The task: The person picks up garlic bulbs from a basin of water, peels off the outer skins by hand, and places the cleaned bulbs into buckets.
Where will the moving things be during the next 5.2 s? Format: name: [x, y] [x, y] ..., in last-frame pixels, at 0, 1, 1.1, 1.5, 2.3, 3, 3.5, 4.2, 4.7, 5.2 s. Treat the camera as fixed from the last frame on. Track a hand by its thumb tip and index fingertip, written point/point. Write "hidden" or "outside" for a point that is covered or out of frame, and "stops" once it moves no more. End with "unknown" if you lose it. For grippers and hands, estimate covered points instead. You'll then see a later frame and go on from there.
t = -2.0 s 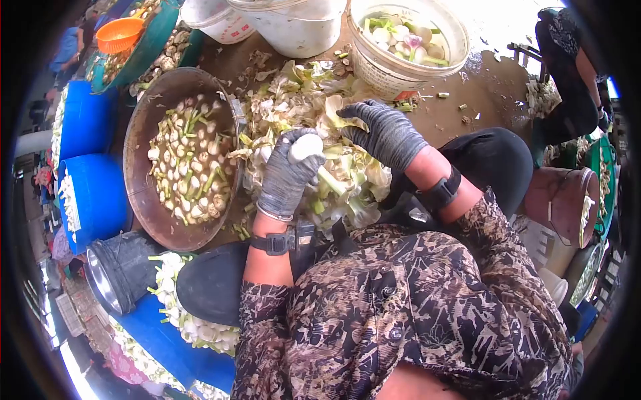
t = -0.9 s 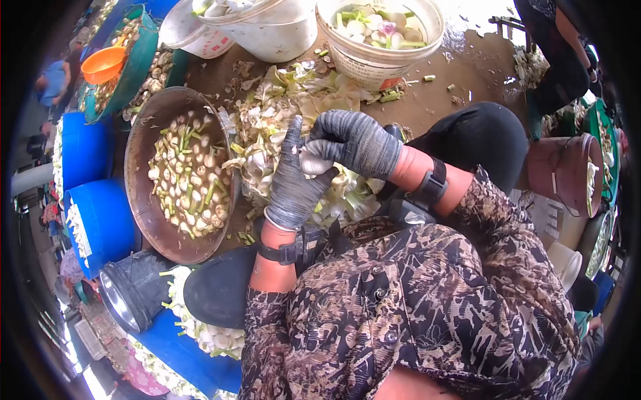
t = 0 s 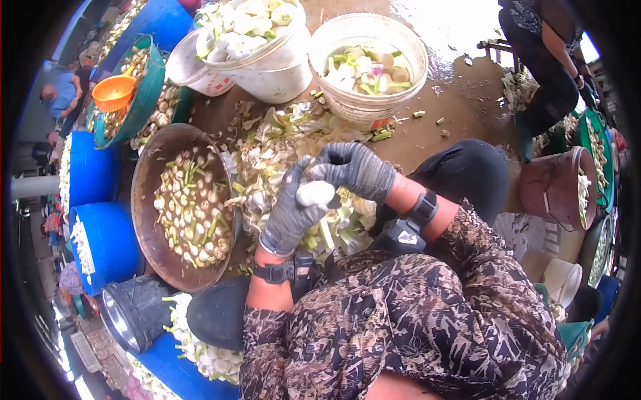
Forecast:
garlic bulb with green stem: hidden hidden hidden hidden [282, 174] [291, 174] [276, 182] [289, 190] [287, 190] [271, 200]
left hand: [329, 204]/[307, 155] [188, 155]/[189, 149] [196, 166]/[196, 161] [231, 178]/[229, 179] [290, 172]/[282, 160] [298, 178]/[287, 163] [288, 186]/[273, 164] [272, 200]/[281, 178] [284, 196]/[279, 180] [263, 205]/[267, 182]
right hand: [314, 170]/[320, 172] [290, 190]/[294, 188] [291, 192]/[296, 188] [279, 194]/[290, 190] [288, 169]/[292, 160] [305, 171]/[313, 164] [297, 174]/[297, 162] [313, 154]/[310, 143] [300, 175]/[302, 166] [295, 186]/[295, 178]

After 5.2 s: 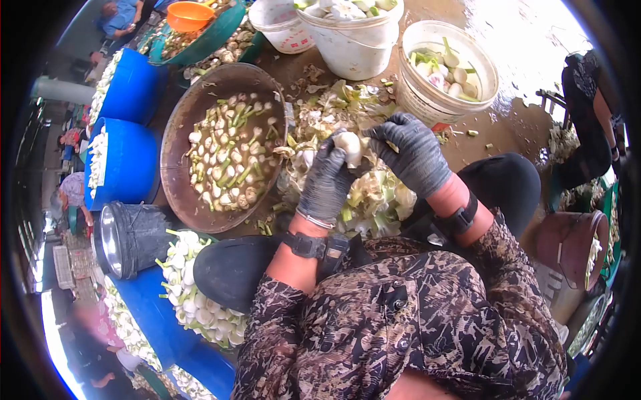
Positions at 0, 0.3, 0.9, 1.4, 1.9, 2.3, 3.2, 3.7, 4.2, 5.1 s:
garlic bulb with green stem: [348, 146] [345, 152] [351, 155] [353, 162] [351, 164] [352, 162] [336, 167] [333, 176] [331, 177] [313, 167]
left hand: [339, 148]/[345, 131] [345, 155]/[349, 136] [349, 163]/[350, 143] [346, 165]/[356, 145] [356, 168]/[360, 150] [365, 174]/[353, 140] [344, 182]/[340, 149] [340, 187]/[335, 155] [335, 186]/[332, 160] [329, 174]/[310, 146]
right hand: [377, 140]/[379, 133] [366, 151]/[373, 147] [370, 162]/[374, 157] [365, 160]/[371, 156] [366, 159]/[375, 158] [362, 155]/[366, 160] [354, 165]/[357, 158] [344, 164]/[351, 160] [335, 168]/[347, 164] [332, 162]/[338, 157]

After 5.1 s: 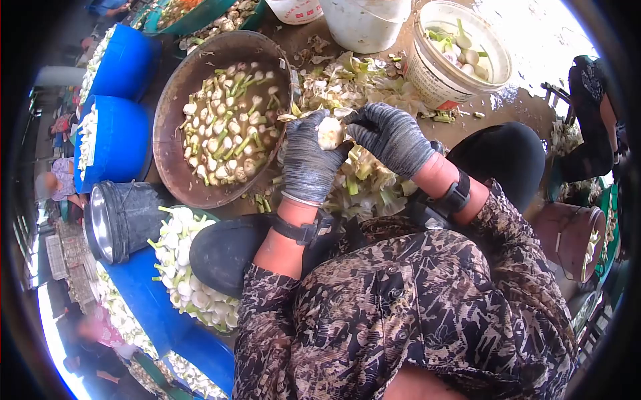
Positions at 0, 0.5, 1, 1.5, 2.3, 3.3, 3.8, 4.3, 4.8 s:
garlic bulb with green stem: [330, 133] [334, 130] [330, 132] [342, 144] [346, 143] [302, 128] [326, 136] [342, 136] [335, 132]
left hand: [345, 141]/[326, 110] [346, 136]/[331, 108] [337, 134]/[332, 115] [342, 156]/[340, 123] [347, 151]/[347, 127] [286, 132]/[304, 109] [339, 141]/[327, 117] [348, 146]/[340, 122] [339, 139]/[329, 116]
right hand: [352, 127]/[357, 123] [348, 121]/[355, 117] [347, 126]/[347, 118] [344, 132]/[351, 131] [350, 129]/[353, 137] [373, 121]/[378, 107] [333, 134]/[337, 119] [354, 126]/[357, 119] [356, 127]/[356, 118]

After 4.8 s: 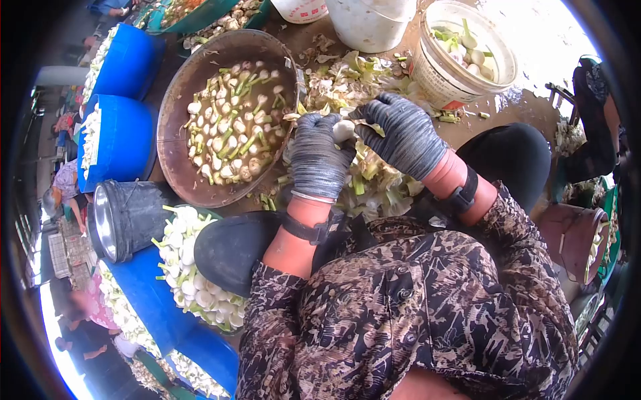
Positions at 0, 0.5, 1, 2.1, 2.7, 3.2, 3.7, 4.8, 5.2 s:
garlic bulb with green stem: [343, 131] [312, 114] [339, 108] [472, 31] [481, 3] outside hidden hidden hidden
garlic bulb with green stem: hidden hidden hidden hidden hidden hidden hidden [278, 81] [307, 62]
left hand: [347, 138]/[336, 115] [313, 121]/[311, 103] [317, 110]/[340, 98] [478, 23]/[474, 24] outside outside outside [280, 80]/[279, 74] [306, 63]/[300, 52]
right hand: [365, 126]/[365, 117] [389, 89]/[390, 84] [367, 127]/[374, 123] [404, 141]/[408, 144] [409, 124]/[410, 129] [392, 121]/[397, 126] [368, 147]/[364, 144] [341, 112]/[357, 125] [351, 65]/[352, 60]

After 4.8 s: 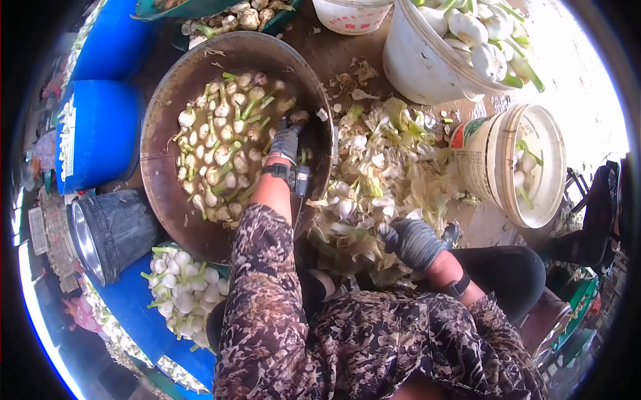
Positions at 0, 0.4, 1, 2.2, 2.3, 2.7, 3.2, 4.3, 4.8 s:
garlic bulb with green stem: [298, 118] [364, 166] [427, 253] [394, 261] [390, 262] [394, 267] [404, 280] [395, 275] [401, 251]
left hand: [302, 119]/[302, 108] [364, 172]/[356, 141] [421, 263]/[435, 236] [394, 250]/[395, 233] [381, 235]/[387, 231] [365, 238]/[398, 227] [398, 286]/[409, 255] [395, 281]/[413, 243] [396, 255]/[397, 235]
right hand: [380, 227]/[390, 238] [422, 209]/[425, 198] [453, 245]/[454, 240] [412, 279]/[419, 268] [409, 278]/[416, 267] [418, 275]/[422, 252] [468, 213]/[473, 204] [407, 271]/[412, 254] [419, 260]/[420, 252]

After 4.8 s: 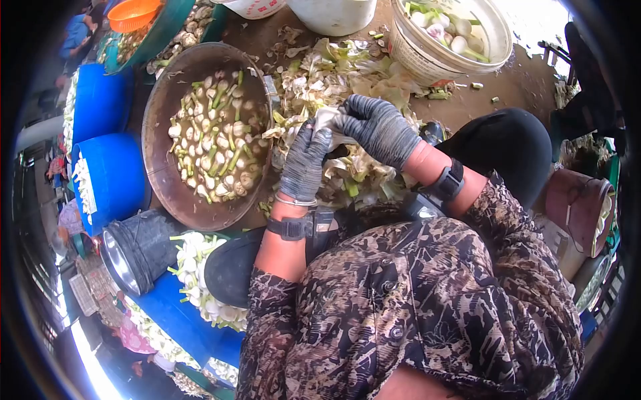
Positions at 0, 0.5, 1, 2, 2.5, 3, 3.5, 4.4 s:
garlic bulb with green stem: [325, 124] [353, 114] [333, 109] hidden hidden hidden hidden hidden
garlic bulb with brownish skin: hidden hidden hidden hidden hidden [235, 105] [321, 120] [319, 121]
left hand: [324, 130]/[326, 118] [340, 108]/[349, 91] [331, 96]/[338, 96] [230, 81]/[230, 77] [263, 90]/[261, 94] [213, 101]/[220, 102] [314, 118]/[315, 105] [325, 130]/[308, 106]
right hand: [338, 119]/[344, 116] [373, 81]/[379, 94] [372, 75]/[375, 86] [346, 133]/[347, 125] [329, 134]/[327, 132] [322, 110]/[321, 70] [322, 140]/[324, 106] [358, 83]/[366, 83]

